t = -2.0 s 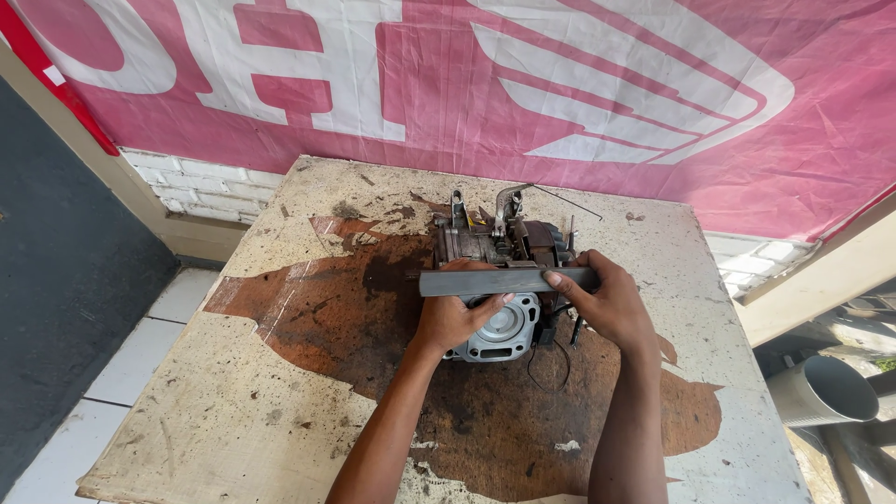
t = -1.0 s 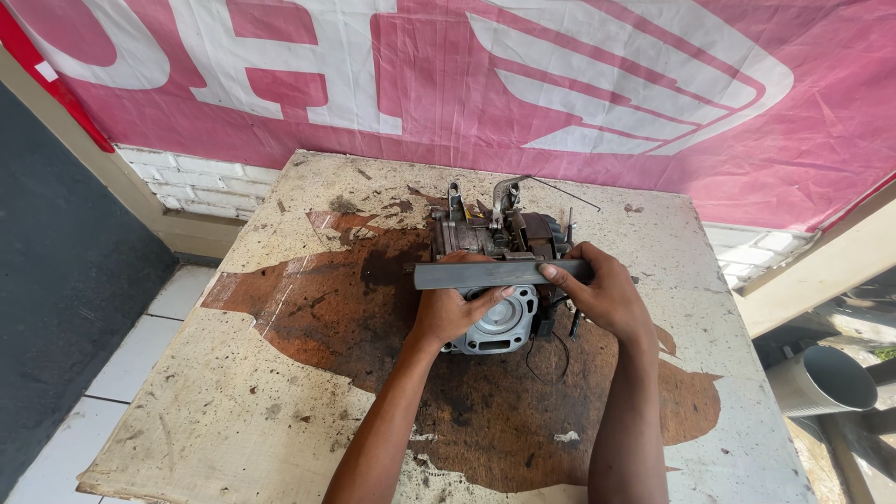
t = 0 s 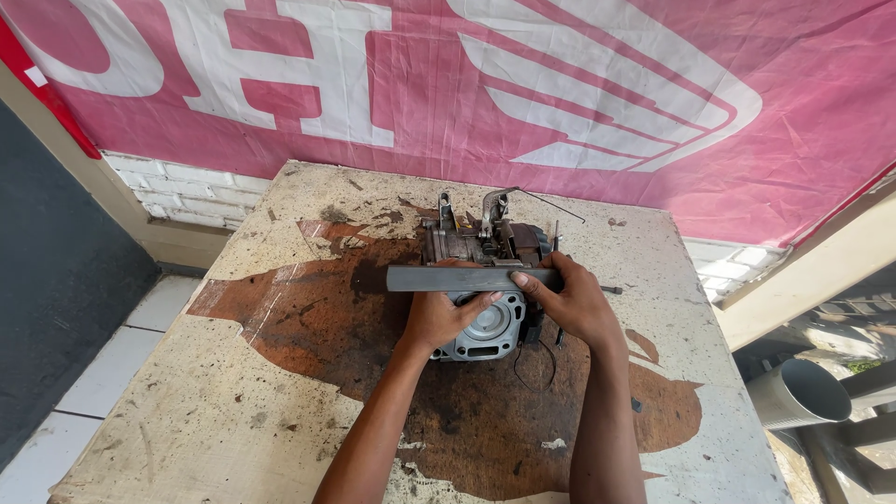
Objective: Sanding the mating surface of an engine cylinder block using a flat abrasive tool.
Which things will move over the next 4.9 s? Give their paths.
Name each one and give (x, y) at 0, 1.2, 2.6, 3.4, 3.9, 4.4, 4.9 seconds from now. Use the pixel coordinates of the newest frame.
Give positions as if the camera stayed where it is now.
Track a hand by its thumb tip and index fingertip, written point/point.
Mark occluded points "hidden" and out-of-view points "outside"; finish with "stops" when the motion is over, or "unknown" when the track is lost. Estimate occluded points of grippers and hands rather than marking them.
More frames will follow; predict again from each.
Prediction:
right hand: (519, 277)/(534, 280) (525, 276)/(540, 278) (515, 278)/(532, 275) (511, 278)/(539, 271) (531, 275)/(560, 267) (532, 277)/(551, 274) (517, 274)/(537, 274)

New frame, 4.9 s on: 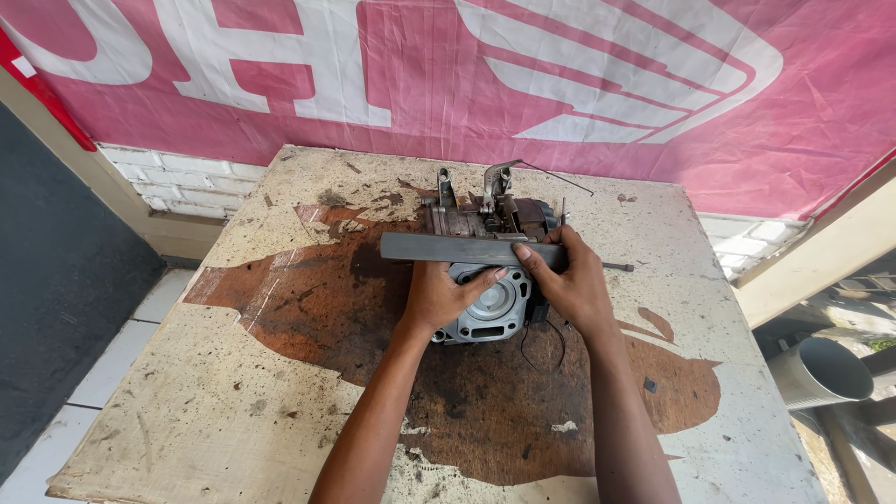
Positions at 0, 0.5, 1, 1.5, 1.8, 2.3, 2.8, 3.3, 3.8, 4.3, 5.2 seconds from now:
flat gray abrasive bar: (473, 251) (487, 254) (500, 248) (548, 204) (528, 231) (476, 258) (498, 238) (456, 254) (467, 259) (495, 262) (491, 258)
right hand: (519, 252)/(539, 252) (525, 250)/(546, 250) (545, 247)/(565, 250) (601, 219)/(599, 231) (583, 230)/(592, 235) (519, 249)/(540, 244) (559, 241)/(564, 236) (511, 272)/(531, 256) (517, 271)/(538, 255) (544, 266)/(553, 256) (533, 255)/(549, 238)

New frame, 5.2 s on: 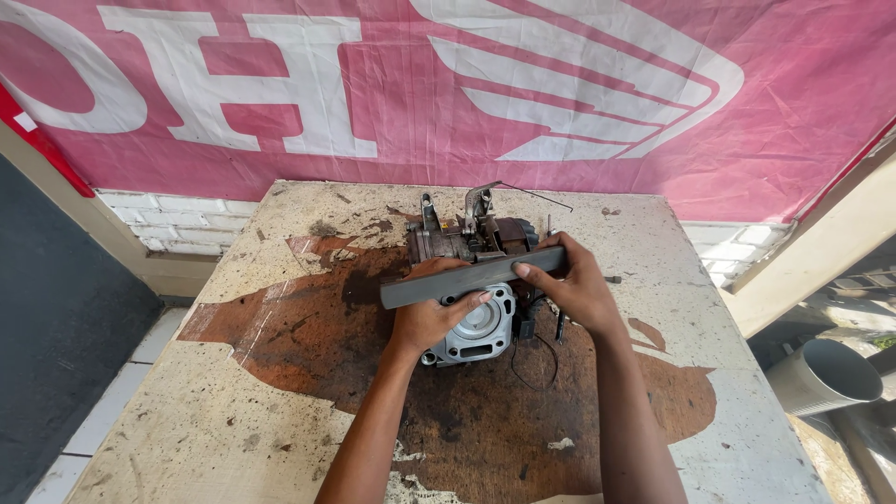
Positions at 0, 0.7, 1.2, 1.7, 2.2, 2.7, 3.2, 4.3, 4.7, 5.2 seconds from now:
flat gray abrasive bar: (475, 277) (484, 265) (460, 258) (460, 262) (473, 259) (478, 257) (460, 266) (459, 270) (455, 271) (452, 270)
right hand: (515, 272)/(531, 255) (525, 253)/(541, 234) (505, 255)/(517, 240) (498, 267)/(516, 251) (507, 263)/(529, 255) (507, 265)/(538, 262) (487, 269)/(517, 258) (489, 271)/(517, 252) (484, 271)/(514, 250) (482, 272)/(512, 251)

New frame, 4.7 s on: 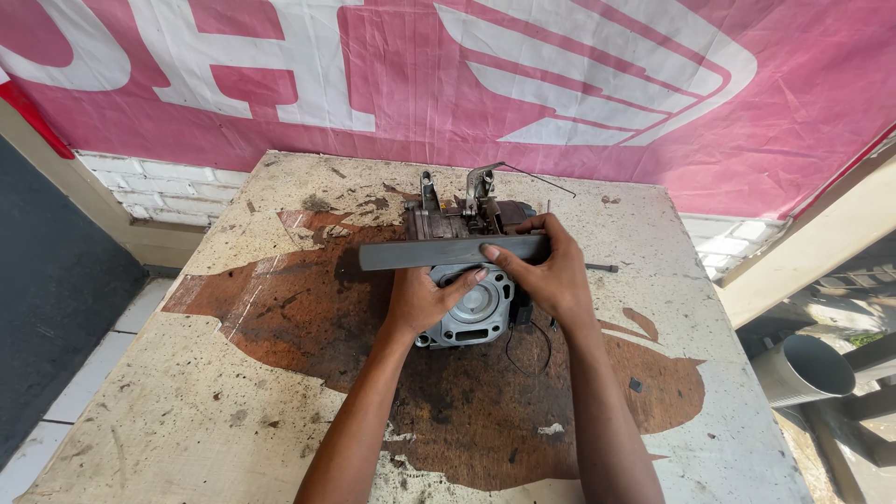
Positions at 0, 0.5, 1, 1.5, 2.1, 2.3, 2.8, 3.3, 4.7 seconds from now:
flat gray abrasive bar: (454, 251) (451, 250) (458, 249) (482, 243) (479, 247) (460, 248) (467, 247) (488, 237) (511, 220)
right hand: (484, 252)/(515, 232) (481, 252)/(513, 233) (488, 249)/(518, 229) (505, 243)/(534, 223) (505, 249)/(533, 229) (489, 248)/(519, 228) (496, 247)/(524, 226) (515, 236)/(540, 218) (548, 225)/(567, 233)

